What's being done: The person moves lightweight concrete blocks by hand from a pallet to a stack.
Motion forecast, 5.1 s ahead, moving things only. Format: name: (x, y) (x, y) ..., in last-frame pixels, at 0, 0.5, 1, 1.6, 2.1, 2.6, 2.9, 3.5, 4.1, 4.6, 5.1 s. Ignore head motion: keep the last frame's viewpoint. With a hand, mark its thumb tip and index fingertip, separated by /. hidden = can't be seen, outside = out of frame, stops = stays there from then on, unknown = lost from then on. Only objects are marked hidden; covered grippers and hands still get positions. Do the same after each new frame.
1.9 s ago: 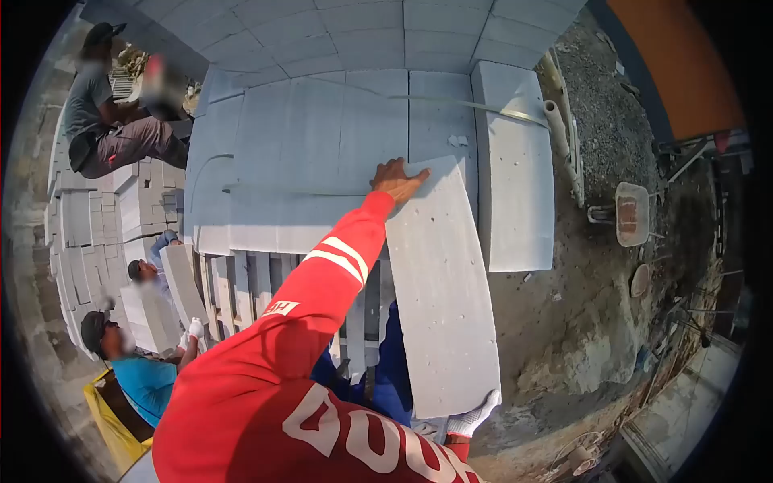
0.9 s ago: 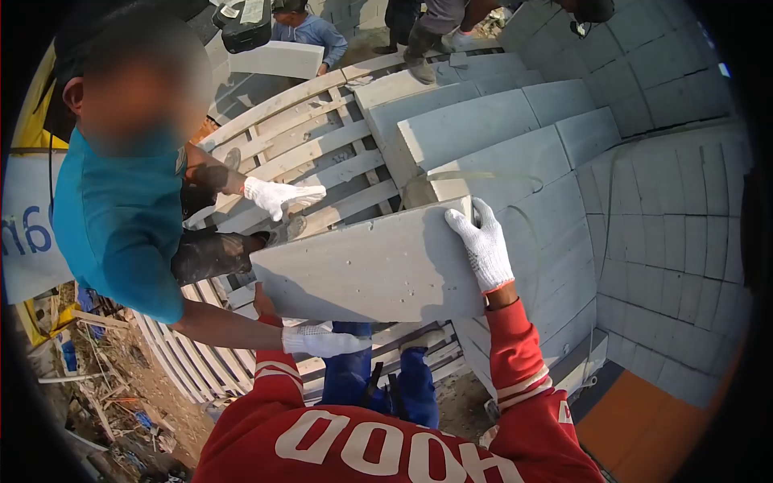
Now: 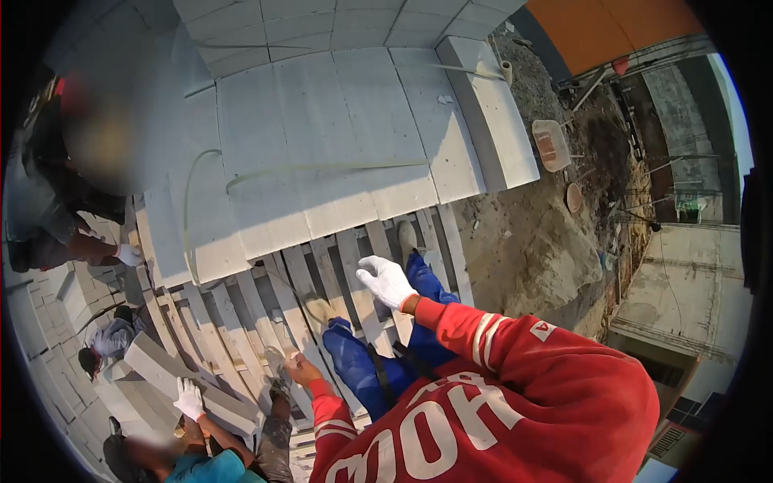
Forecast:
light grey concrete block: (493, 111) (505, 106) (497, 120) (475, 185) (461, 189) (466, 204) (469, 255) (304, 326) (268, 351) (260, 369) (168, 358)
left hand: (299, 354)/(293, 352) (509, 171)/(484, 155) (496, 167)/(469, 149) (485, 258)/(463, 238) (459, 91)/(436, 86) (451, 124)/(423, 140) (379, 264)/(377, 276) (312, 421)/(316, 408) (307, 426)/(308, 412) (269, 410)/(274, 395) (282, 385)/(291, 377)
right hand: (360, 272)/(363, 264) (531, 158)/(529, 165) (517, 172)/(517, 177) (519, 266)/(521, 265) (523, 265)/(507, 262) (548, 243)/(525, 242) (566, 201)/(549, 210) (207, 288)/(223, 277) (173, 378)/(188, 360) (157, 369)/(167, 362) (240, 297)/(246, 293)

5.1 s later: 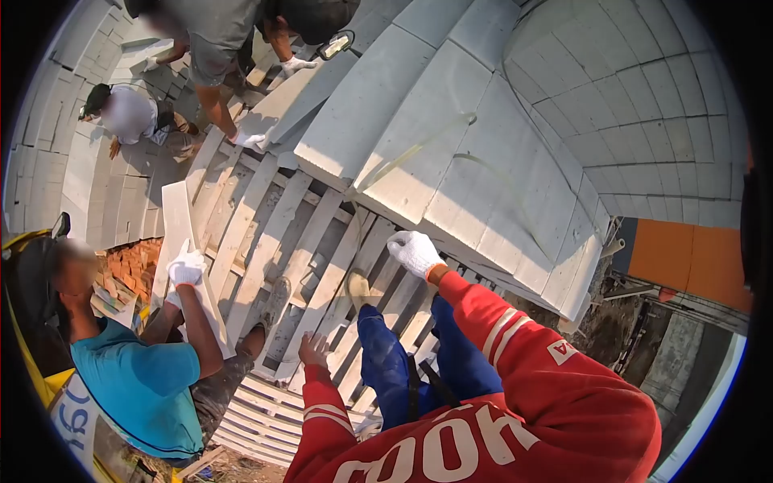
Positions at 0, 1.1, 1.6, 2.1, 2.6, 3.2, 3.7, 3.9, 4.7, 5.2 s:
light grey concrete block: (423, 127) (412, 131) (422, 137) (378, 217) (372, 264) (379, 306) (378, 369) (353, 377) (248, 365) (180, 199)
left hand: (302, 333)/(309, 331) (372, 193)/(361, 191) (393, 182)/(366, 176) (356, 311)/(336, 298) (353, 367)/(340, 357) (335, 394)/(341, 379) (404, 416)/(415, 387) (431, 408)/(435, 400) (288, 353)/(268, 352) (221, 358)/(231, 356)
right hand: (392, 244)/(391, 244) (450, 79)/(461, 70) (452, 196)/(458, 193) (415, 210)/(410, 189) (369, 128)/(385, 129) (357, 163)/(372, 169) (402, 261)/(443, 248) (371, 282)/(416, 278) (219, 248)/(241, 234) (439, 217)/(451, 200)

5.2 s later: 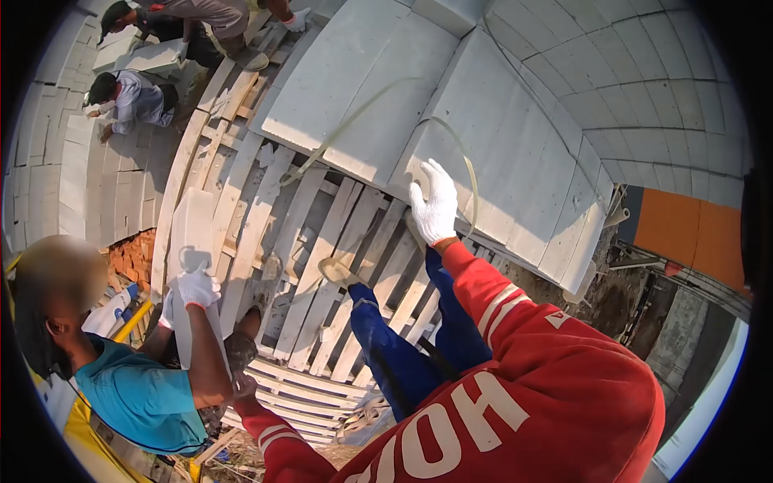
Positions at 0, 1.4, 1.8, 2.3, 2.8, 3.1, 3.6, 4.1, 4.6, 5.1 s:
light grey concrete block: (459, 121) (442, 130) (451, 154) (395, 272) (403, 283) (376, 307) (295, 267) (205, 253) (173, 155) (173, 155)
left hand: (210, 343)/(222, 340) (417, 191)/(411, 184) (435, 211)/(399, 204) (367, 376)/(341, 358) (374, 388)/(360, 377) (336, 426)/(335, 402) (289, 419)/(289, 395) (204, 345)/(216, 331) (273, 282)/(274, 282) (433, 209)/(425, 208)
right hand: (414, 186)/(426, 166) (514, 153)/(521, 140) (511, 223)/(509, 237) (459, 237)/(466, 238) (410, 151)/(433, 158) (367, 180)/(408, 182) (189, 220)/(235, 200) (182, 222)/(196, 197) (537, 224)/(549, 218) (552, 212)/(563, 207)

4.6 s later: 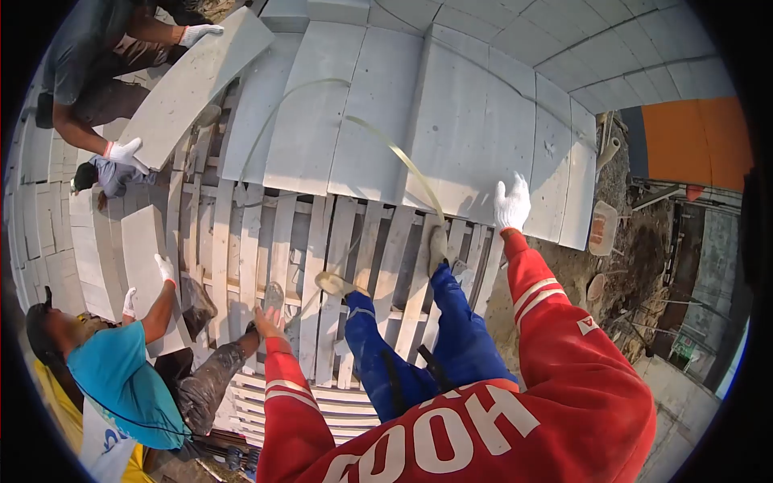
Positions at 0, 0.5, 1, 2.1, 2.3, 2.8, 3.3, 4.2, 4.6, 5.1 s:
light grey concrete block: (444, 121) (452, 115) (464, 112) (387, 296) (391, 296) (362, 323) (270, 319) (161, 235) stops
light grey concrete block: (505, 139) (505, 139) (505, 139) (505, 139) (505, 139) (505, 139) (505, 139) (505, 139) (489, 139) (502, 140)
left hand: (254, 307)/(260, 307) (384, 202)/(383, 202) (412, 203)/(410, 194) (367, 392)/(346, 377) (366, 392)/(342, 381) (310, 437)/(302, 422) (264, 388)/(269, 360) (275, 307)/(275, 306) (449, 212)/(446, 218) (479, 219)/(472, 205)
right hand: (499, 185)/(512, 175) (518, 167)/(530, 157) (514, 166)/(527, 156) (377, 214)/(384, 204) (411, 157)/(429, 155) (346, 197)/(381, 197) (134, 296)/(169, 270) (524, 210)/(537, 206) (548, 187)/(560, 180) (548, 188)/(559, 180)

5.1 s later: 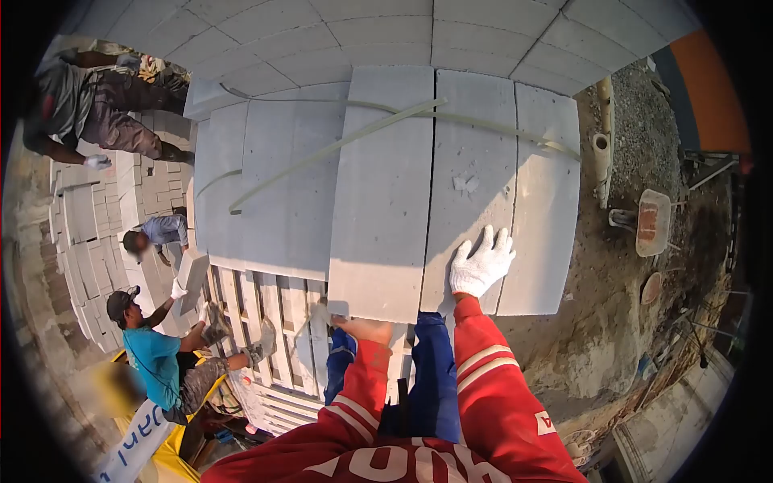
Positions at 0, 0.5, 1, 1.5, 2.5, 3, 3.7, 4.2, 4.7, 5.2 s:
light grey concrete block: (384, 193) (340, 260) (318, 370) (292, 382) (215, 307) (192, 285) stops
light grey concrete block: (471, 187) (471, 187) (471, 187) (471, 187) (471, 187) (471, 187) (472, 196) (496, 219) (337, 345) (303, 378)
left hand: (334, 306)/(350, 281) (338, 338)/(326, 323) (272, 423)/(274, 411) (254, 431)/(261, 421) (174, 333)/(184, 324) (256, 339)/(259, 335) (418, 281)/(434, 271) (401, 316)/(424, 287) (361, 349)/(350, 331) (254, 404)/(267, 397)
right hand: (470, 244)/(490, 228) (469, 256)/(483, 246) (350, 237)/(387, 236) (260, 278)/(303, 274) (137, 281)/(141, 281) (265, 298)/(231, 272) (525, 256)/(549, 244) (524, 257)/(546, 244) (514, 290)/(523, 282) (402, 208)/(428, 219)

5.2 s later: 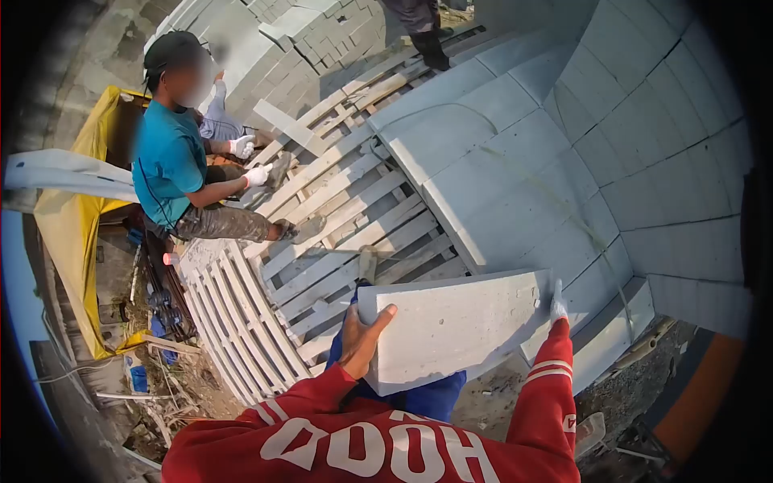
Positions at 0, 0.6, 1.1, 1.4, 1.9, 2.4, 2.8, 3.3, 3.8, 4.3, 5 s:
light grey concrete block: (457, 326) (311, 270) (255, 178) (226, 159) (242, 164) (359, 211) hidden hidden hidden hidden hidden
light grey concrete block: (614, 332) (614, 332) (614, 332) (614, 332) (614, 332) (614, 332) (600, 340) (593, 330) (565, 370) (565, 374) (504, 391)
left hand: (389, 310)/(376, 307) (267, 283)/(280, 285) (312, 235)/(318, 225) (310, 210)/(310, 196) (233, 230)/(235, 232) (464, 322)/(464, 312) (556, 337)/(558, 310) (556, 332)/(571, 298) (517, 365)/(522, 347) (618, 322)/(616, 310) (484, 309)/(465, 311)
right hand: (558, 279)/(549, 297) (472, 220)/(488, 247) (308, 105)/(340, 107) (270, 104)/(298, 107) (338, 178)/(356, 175) (555, 411)/(548, 420) (539, 376)/(531, 377) (527, 357)/(514, 349) (487, 423)/(488, 408) (490, 435)/(492, 419) (552, 469)/(545, 457)

